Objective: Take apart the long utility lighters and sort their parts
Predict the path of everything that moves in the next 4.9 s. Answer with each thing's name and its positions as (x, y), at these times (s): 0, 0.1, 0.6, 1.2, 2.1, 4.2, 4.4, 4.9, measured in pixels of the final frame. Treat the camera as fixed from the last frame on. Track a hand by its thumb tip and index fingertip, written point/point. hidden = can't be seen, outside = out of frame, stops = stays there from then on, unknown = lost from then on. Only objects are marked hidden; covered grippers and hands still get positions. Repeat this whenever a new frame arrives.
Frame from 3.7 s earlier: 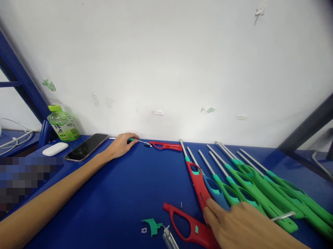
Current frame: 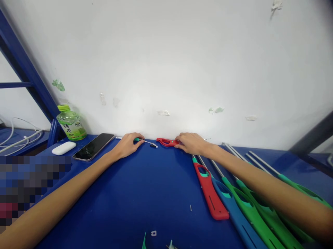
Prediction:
red utility lighter body: (210, 193) (210, 193) (210, 193) (238, 209) hidden outside outside outside
left hand: (146, 142)/(145, 138) (146, 142)/(145, 138) (146, 142)/(145, 138) (172, 212)/(184, 193) (122, 239)/(142, 204) outside outside outside

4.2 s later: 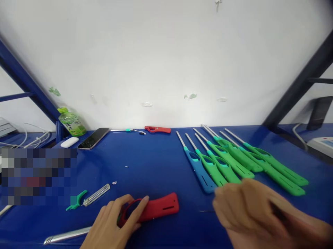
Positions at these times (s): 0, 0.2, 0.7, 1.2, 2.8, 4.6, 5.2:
dark-handled screwdriver: (278, 213) (209, 187) (185, 187) (167, 187) (171, 192) (177, 195) (175, 195)
left hand: (127, 216)/(145, 198) (131, 219)/(144, 199) (134, 216)/(147, 198) (132, 217)/(147, 199) (134, 220)/(147, 200) unknown
right hand: (245, 204)/(237, 231) (210, 174)/(218, 210) (177, 176)/(179, 204) (159, 190)/(152, 181) (172, 193)/(165, 186) (172, 198)/(180, 195) (173, 198)/(173, 187)

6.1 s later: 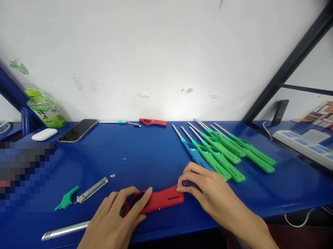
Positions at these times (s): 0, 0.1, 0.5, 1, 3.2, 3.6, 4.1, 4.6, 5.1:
red utility lighter body: (155, 201) (154, 200) (153, 200) (150, 195) (182, 216) (172, 203) (173, 213) (164, 214) (168, 216)
dark-handled screwdriver: (189, 184) (188, 183) (186, 182) (180, 178) (215, 211) (202, 204) (197, 220) (190, 221) (182, 223)
green plastic trigger: hidden hidden hidden hidden (174, 217) (169, 216) (163, 214) stops
metal nozzle tube with green collar and wires: hidden hidden hidden hidden (135, 233) (130, 216) (116, 215) (125, 214) (126, 215)
left hand: (138, 212)/(151, 190) (138, 212)/(150, 190) (135, 211)/(149, 189) (133, 208)/(148, 187) (129, 240)/(140, 220) (125, 217)/(139, 198) (129, 215)/(142, 200) (131, 214)/(141, 207) (132, 212)/(138, 208)
right hand: (182, 183)/(179, 191) (180, 183)/(178, 191) (179, 179)/(177, 187) (176, 177)/(174, 181) (190, 232)/(194, 218) (183, 204)/(178, 199) (172, 224)/(168, 197) (156, 229)/(157, 208) (159, 219)/(156, 206)

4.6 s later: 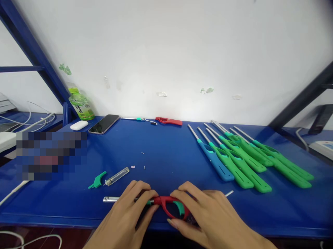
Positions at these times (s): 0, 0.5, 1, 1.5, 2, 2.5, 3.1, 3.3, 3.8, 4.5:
red utility lighter body: (182, 208) (186, 210) (193, 209) (195, 208) (191, 208) (196, 207) (197, 208) (197, 209) (198, 207) (194, 209)
red shell half with green switch: hidden (182, 199) (185, 165) (191, 166) stops
dark-handled screwdriver: (208, 220) (201, 219) (233, 174) (229, 217) (226, 216) (228, 215) (232, 219) (236, 218) (287, 220) (233, 215)
green plastic trigger: (180, 207) (180, 207) (180, 206) (182, 204) (160, 183) stops
clear fuel tank: hidden hidden (203, 204) (203, 202) (203, 202) (204, 197) (204, 198) (205, 198) (238, 191) (191, 193)
metal nozzle tube with green collar and wires: (146, 201) (146, 201) (139, 200) (128, 199) (146, 200) (144, 198) (144, 198) (145, 198) (146, 198) (121, 198)
left hand: (151, 202)/(159, 197) (152, 200)/(157, 198) (151, 202)/(160, 196) (160, 198)/(174, 199) (141, 186)/(151, 180) (180, 200)/(191, 193) (177, 197)/(189, 199) (177, 197)/(189, 199) (177, 197)/(188, 198) (169, 193)/(179, 194)
right hand: (172, 220)/(174, 202) (177, 211)/(175, 199) (182, 181)/(180, 164) (207, 204)/(198, 197) (217, 202)/(200, 199) (219, 201)/(201, 193) (225, 205)/(204, 196) (231, 209)/(206, 196) (243, 200)/(236, 192) (201, 199)/(196, 190)

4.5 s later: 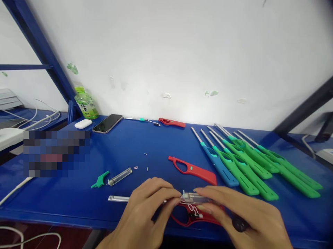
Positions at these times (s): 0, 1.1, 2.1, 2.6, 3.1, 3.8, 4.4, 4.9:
red utility lighter body: (199, 215) (195, 212) (195, 210) (192, 209) (179, 165) (170, 133) stops
red shell half with green switch: (194, 170) (194, 170) (194, 170) (194, 170) (194, 170) (194, 170) (190, 168) (186, 166)
dark-handled screwdriver: (240, 223) (235, 223) (231, 228) (230, 229) hidden hidden (238, 160) (228, 149)
clear fuel tank: (196, 198) (160, 170) stops
metal nozzle tube with green collar and wires: (125, 199) (154, 204) (143, 201) (139, 121) (139, 122) (139, 122) (144, 123) (145, 124)
small metal clip: (182, 196) (142, 178) stops
left hand: (173, 196)/(183, 198) (151, 200)/(161, 200) (164, 198)/(174, 199) (151, 124)/(147, 122) (147, 127)/(146, 122) (146, 127)/(145, 122) (153, 123)/(153, 118) (154, 123)/(155, 119)
right hand: (206, 204)/(201, 195) (207, 214)/(201, 196) (211, 211)/(197, 198) (210, 210)/(197, 196) unknown

